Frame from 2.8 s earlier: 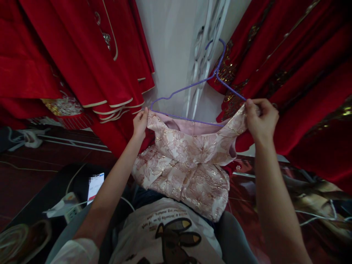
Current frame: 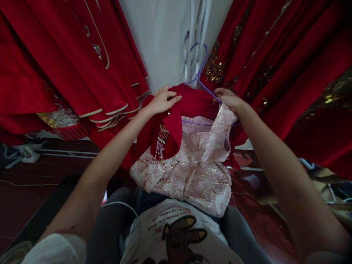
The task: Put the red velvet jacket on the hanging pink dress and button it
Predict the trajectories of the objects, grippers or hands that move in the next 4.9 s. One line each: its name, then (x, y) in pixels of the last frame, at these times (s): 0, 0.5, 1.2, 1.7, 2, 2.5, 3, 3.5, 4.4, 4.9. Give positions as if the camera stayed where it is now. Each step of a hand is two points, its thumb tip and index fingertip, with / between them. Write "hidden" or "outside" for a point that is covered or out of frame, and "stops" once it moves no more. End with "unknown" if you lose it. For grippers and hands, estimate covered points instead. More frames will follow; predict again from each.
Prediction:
red velvet jacket: (177, 114) (187, 108) (191, 114) (197, 121) (194, 125) (193, 130) stops
left hand: (180, 97)/(172, 103) (181, 98)/(174, 104) (182, 102)/(176, 107) (183, 119)/(182, 117) (184, 126)/(181, 121) (183, 130)/(180, 120) (187, 122)/(182, 120) (190, 124)/(189, 122) (191, 123)/(191, 123) (193, 124)/(192, 126)

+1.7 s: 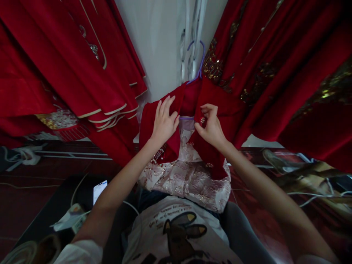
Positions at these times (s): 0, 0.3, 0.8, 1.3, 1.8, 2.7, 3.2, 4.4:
red velvet jacket: (195, 119) (192, 123) (192, 128) (189, 129) (190, 129) (192, 129) (192, 130) (192, 126)
left hand: (182, 117)/(181, 116) (182, 125)/(180, 120) (182, 129)/(179, 119) (185, 121)/(181, 118) (189, 122)/(188, 120) (189, 121)/(190, 121) (191, 122)/(191, 124) (174, 131)/(177, 127)
right hand: (198, 124)/(201, 108) (193, 129)/(192, 118) (194, 124)/(190, 117) (193, 121)/(190, 117) (195, 118)/(191, 113) (193, 121)/(194, 113) (193, 122)/(194, 114) (229, 132)/(230, 125)

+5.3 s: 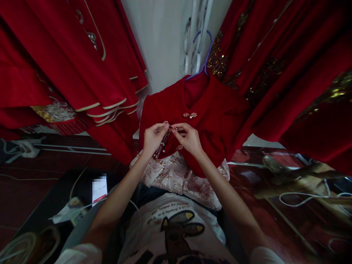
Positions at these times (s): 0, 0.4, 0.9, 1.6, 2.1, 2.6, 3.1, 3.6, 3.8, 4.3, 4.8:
left hand: (169, 127)/(168, 127) (169, 126)/(168, 125) (168, 129)/(168, 125) (167, 128)/(168, 126) (167, 128)/(169, 126) (167, 129)/(169, 127) (165, 147)/(165, 145) (172, 153)/(169, 152) (169, 149)/(168, 149) (171, 153)/(170, 150) (167, 151)/(168, 147)
right hand: (174, 131)/(172, 127) (172, 125)/(171, 123) (173, 124)/(170, 124) (172, 126)/(169, 125) (173, 127)/(169, 123) (173, 125)/(169, 122) (182, 141)/(180, 140) (176, 153)/(177, 149) (172, 152)/(173, 149) stops

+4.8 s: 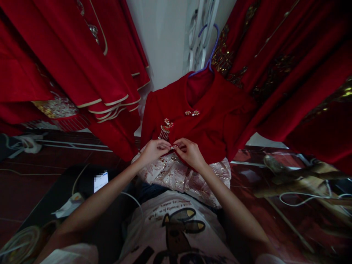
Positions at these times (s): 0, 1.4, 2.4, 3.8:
red velvet jacket: (194, 123) (194, 124) (194, 124) (203, 122)
left hand: (169, 148)/(170, 145) (173, 150)/(171, 150) (172, 131)/(172, 128) (197, 118)/(198, 113)
right hand: (176, 147)/(174, 145) (175, 150)/(177, 149) (187, 158)/(187, 155) (209, 173)/(207, 168)

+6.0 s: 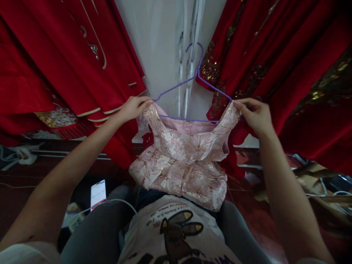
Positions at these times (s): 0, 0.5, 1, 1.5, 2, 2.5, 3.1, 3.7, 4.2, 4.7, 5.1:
pink brocade dress: (184, 155) (183, 159) (184, 167) (184, 162) (186, 158) (185, 155) (183, 155) (185, 157) stops
red velvet jacket: (233, 158) (233, 158) (233, 158) (233, 158) (233, 158) (233, 158) (233, 158) (233, 158) (146, 145) (143, 135) (144, 122)
left hand: (153, 103)/(153, 104) (148, 129)/(147, 131) (179, 123)/(177, 124) (169, 124)/(168, 126) (181, 129)/(178, 130) (154, 108)/(152, 110) (140, 103)/(140, 106) (147, 121)/(149, 122) (154, 140)/(154, 140) (152, 119)/(151, 120) (157, 82)/(154, 90)
right hand: (236, 104)/(233, 103) (235, 130)/(234, 131) (235, 134)/(233, 136) (253, 130)/(253, 129) (242, 101)/(240, 100) (230, 99)/(230, 100) (233, 97)/(232, 99) (228, 100)/(228, 106) (228, 100)/(227, 105) (229, 99)/(228, 105) (233, 100)/(236, 107)

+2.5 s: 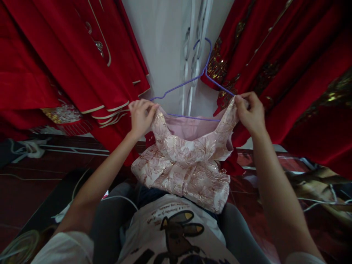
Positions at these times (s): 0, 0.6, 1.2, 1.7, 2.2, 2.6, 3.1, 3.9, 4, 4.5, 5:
pink brocade dress: (187, 155) (186, 155) (187, 157) (188, 156) (187, 156) (189, 156) (194, 159) stops
red velvet jacket: (149, 138) (149, 138) (149, 138) (148, 143) (145, 134) (147, 120) (175, 112) (182, 104) (185, 102) (203, 104) (193, 111)
left hand: (156, 106)/(155, 108) (143, 101)/(143, 104) (150, 120)/(151, 121) (156, 139)/(156, 139) (154, 117)/(154, 118) (161, 79)/(158, 88) (190, 91)/(181, 96) (180, 97)/(172, 103) (180, 97)/(172, 104) (183, 100)/(173, 105) (185, 103)/(174, 106)
right hand: (236, 98)/(236, 100) (239, 96)/(239, 98) (234, 99)/(234, 105) (234, 99)/(233, 105) (235, 99)/(234, 104) (240, 100)/(243, 106) (236, 87)/(230, 104) (222, 92)/(220, 84) (232, 93)/(231, 84) (273, 103)/(271, 98) (199, 122)/(194, 114)

